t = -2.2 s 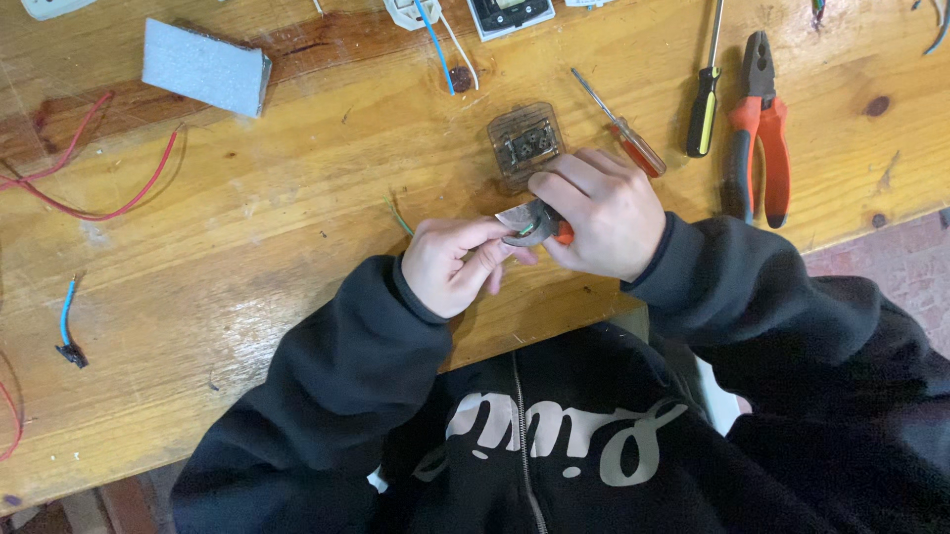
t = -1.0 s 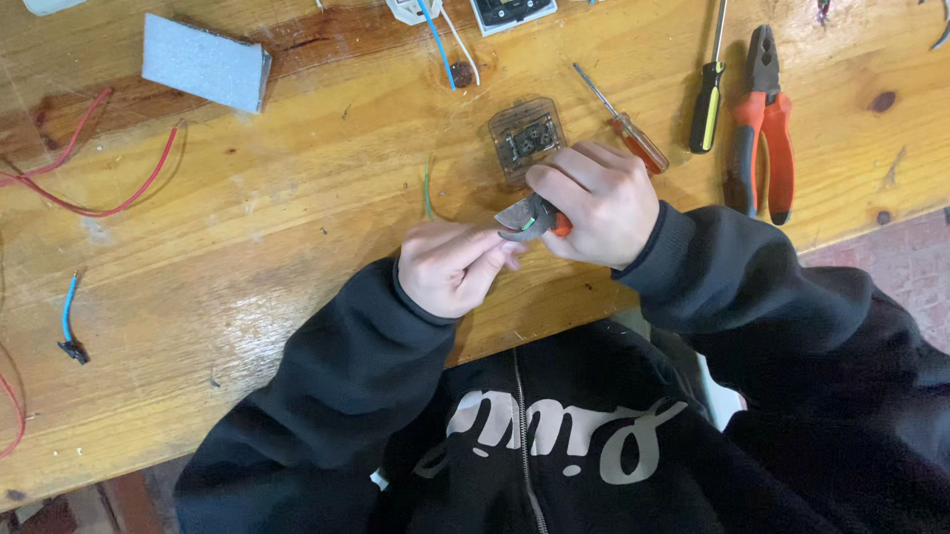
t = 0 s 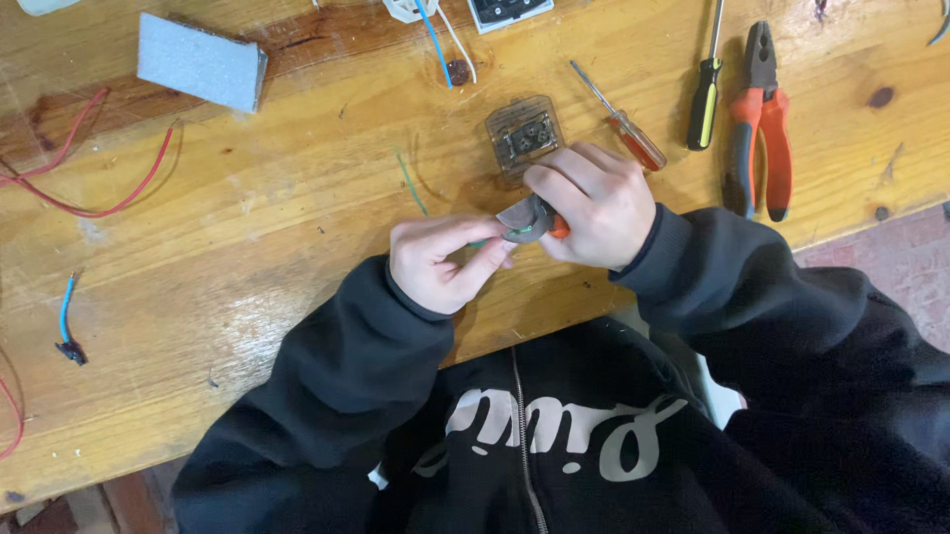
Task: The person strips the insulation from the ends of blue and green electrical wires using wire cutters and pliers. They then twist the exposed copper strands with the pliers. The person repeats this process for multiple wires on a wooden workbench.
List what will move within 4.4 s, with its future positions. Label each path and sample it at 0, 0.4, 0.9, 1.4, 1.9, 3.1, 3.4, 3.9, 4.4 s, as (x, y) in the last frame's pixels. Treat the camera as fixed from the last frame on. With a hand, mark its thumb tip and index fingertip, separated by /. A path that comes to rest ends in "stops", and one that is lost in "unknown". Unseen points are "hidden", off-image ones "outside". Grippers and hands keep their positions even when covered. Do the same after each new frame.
short green wire: (425, 211) (400, 214) (410, 210) (424, 203) (408, 204) (404, 212) (409, 209) (515, 204) (648, 199)
orange-handled cutting shears: (548, 221) (547, 216) (548, 211) (564, 205) (618, 187) (656, 166) (669, 174) (833, 140) (858, 117)
left hand: (513, 237)/(518, 237) (508, 224)/(508, 221) (509, 223)/(511, 224) (506, 219)/(516, 214) (498, 211)/(505, 198) (512, 225)/(507, 207) (514, 226)/(506, 212) (646, 202)/(627, 197) (774, 195)/(742, 191)
right hand: (526, 201)/(526, 185) (541, 191)/(536, 173) (534, 194)/(536, 173) (553, 200)/(547, 183) (595, 191)/(590, 183) (635, 196)/(673, 124) (646, 199)/(688, 124) (795, 149)/(871, 95) (809, 127)/(866, 92)

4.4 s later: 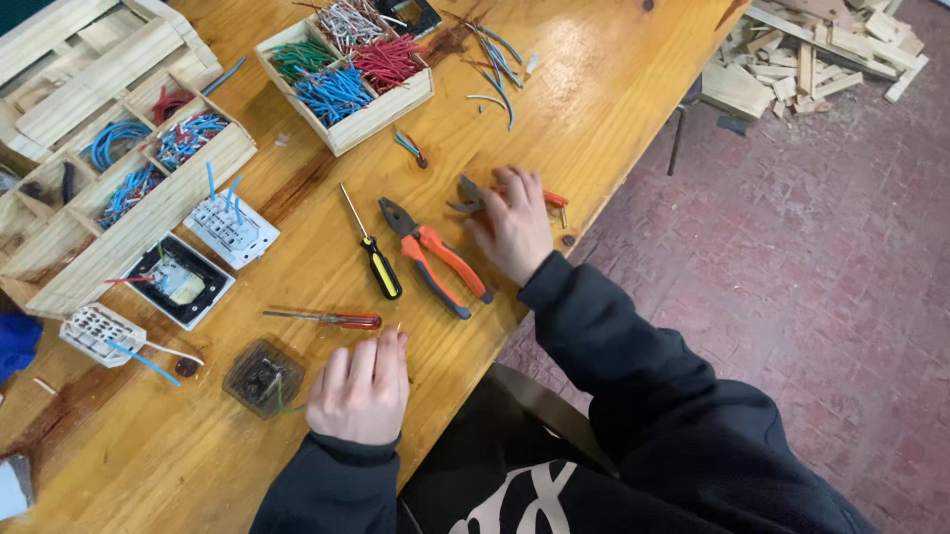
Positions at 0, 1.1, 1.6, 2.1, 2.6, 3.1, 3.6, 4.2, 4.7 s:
short green wire: (297, 408) hidden (102, 497) (123, 490) (125, 488) (138, 485) (134, 487) (131, 492) (130, 497)
orange and gray combination pliers: (423, 246) (363, 390) (328, 413) (318, 415) (328, 414) (353, 422) (326, 416) (337, 427) (367, 418)
left hand: (402, 333)/(388, 339) (192, 471)/(189, 435) (203, 489)/(219, 467) (225, 486)/(235, 479) (231, 480)/(242, 474) (236, 483)/(252, 472) stops
right hand: (468, 229)/(475, 194) (364, 429)/(343, 415) (333, 418)/(368, 410) (324, 420)/(362, 400) (335, 411)/(361, 397) (385, 438)/(402, 418) (345, 421)/(372, 405) (344, 419)/(369, 402) (400, 433)/(416, 412)

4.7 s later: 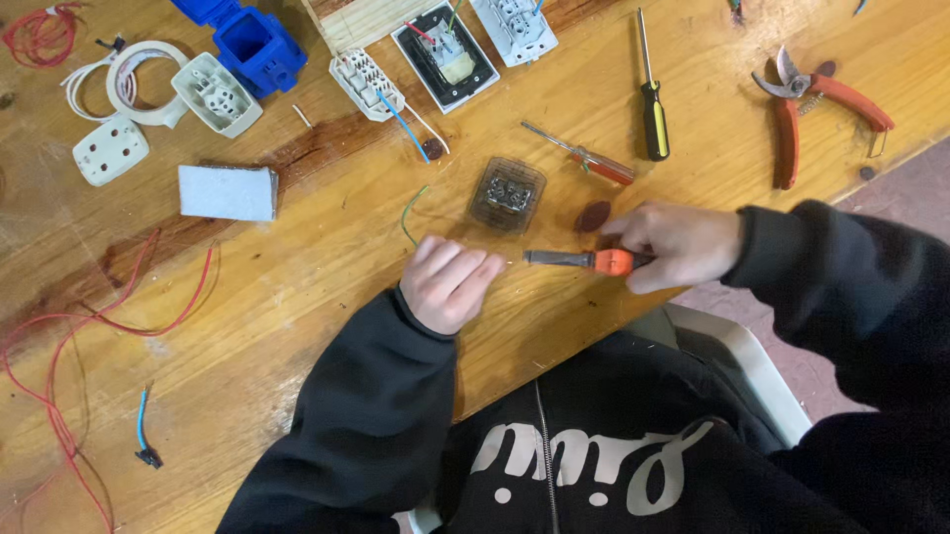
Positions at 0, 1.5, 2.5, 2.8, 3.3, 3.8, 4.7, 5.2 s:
orange and gray combination pliers: (613, 261) (603, 247) (583, 232) (586, 237) (605, 259) (590, 235) (595, 260) (589, 231)
right hand: (632, 290)/(654, 278) (619, 281)/(645, 273) (590, 234)/(616, 230) (588, 237)/(620, 235) (626, 290)/(649, 280) (592, 238)/(625, 236) (615, 277)/(647, 277) (594, 246)/(622, 235)

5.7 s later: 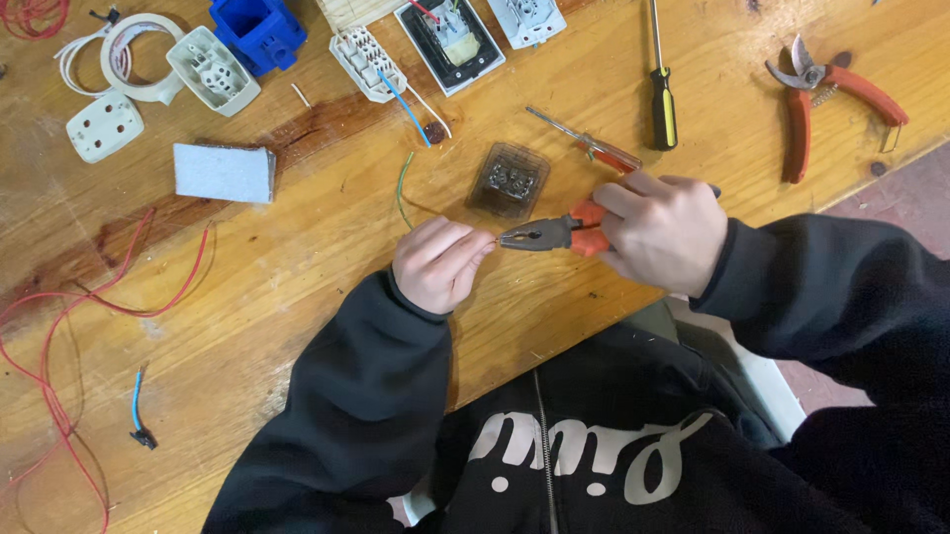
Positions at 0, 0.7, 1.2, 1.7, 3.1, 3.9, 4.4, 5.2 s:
orange and gray combination pliers: (589, 228) (600, 238) (586, 227) (594, 253) (596, 243) (584, 222) (599, 249) (584, 221)
right hand: (604, 233)/(617, 222) (614, 272)/(635, 257) (595, 231)/(619, 222) (599, 253)/(619, 246) (615, 257)/(633, 251) (585, 220)/(616, 213) (623, 270)/(643, 278) (602, 219)/(621, 219)

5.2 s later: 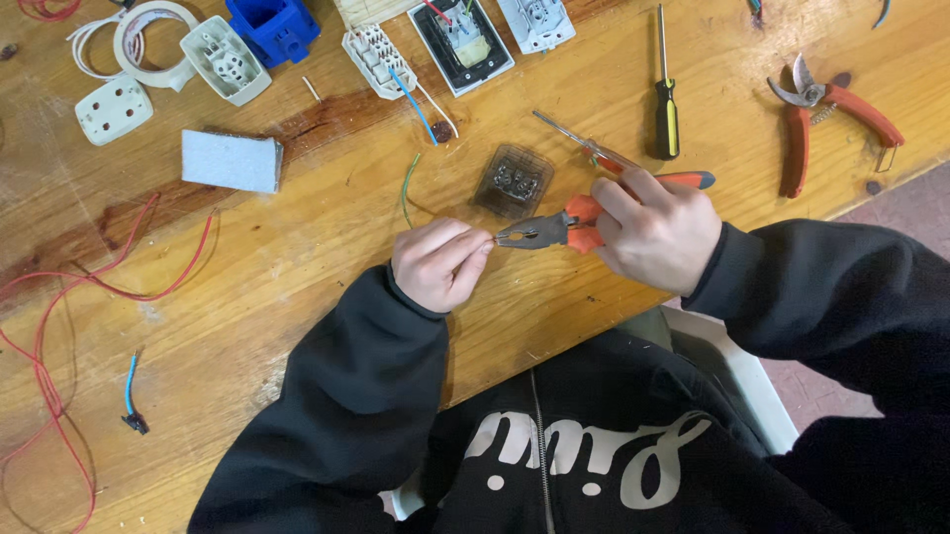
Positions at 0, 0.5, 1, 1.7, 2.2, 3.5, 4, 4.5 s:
orange and gray combination pliers: (585, 224) (599, 251) (588, 223) (589, 241) (591, 244) (587, 241) (582, 223) (580, 230)
right hand: (603, 223)/(622, 224) (619, 266)/(646, 271) (589, 232)/(611, 224) (595, 247)/(618, 232) (609, 265)/(621, 277) (593, 251)/(615, 245) (584, 231)/(606, 227) (577, 229)/(605, 224)

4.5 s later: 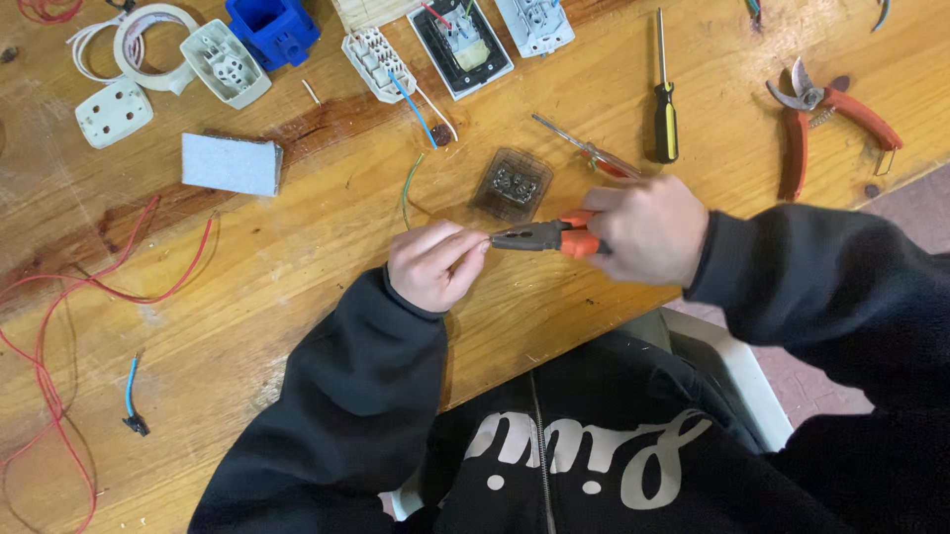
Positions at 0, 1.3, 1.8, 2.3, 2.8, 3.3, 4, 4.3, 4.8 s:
short green wire: (407, 224) (407, 224) (414, 219) (410, 204) (408, 210) (496, 205) (459, 302) (356, 341) (199, 415)
orange and gray combination pliers: (579, 234) (580, 245) (595, 234) (660, 165) (707, 158) (724, 123) (700, 146) (700, 146) hidden
left hand: (480, 238)/(487, 242) (484, 241)/(488, 243) (483, 238)/(492, 224) (482, 223)/(490, 216) (481, 225)/(485, 211) (586, 223)/(592, 212) (448, 311)/(444, 285) (322, 376)/(327, 359) (191, 449)/(191, 441)
right hand: (577, 233)/(604, 228) (591, 252)/(610, 238) (619, 263)/(609, 263) (638, 196)/(677, 194) (689, 185)/(715, 186) (705, 152)/(732, 155) (510, 258)/(517, 263) (386, 292)/(385, 298) (219, 391)/(222, 390)

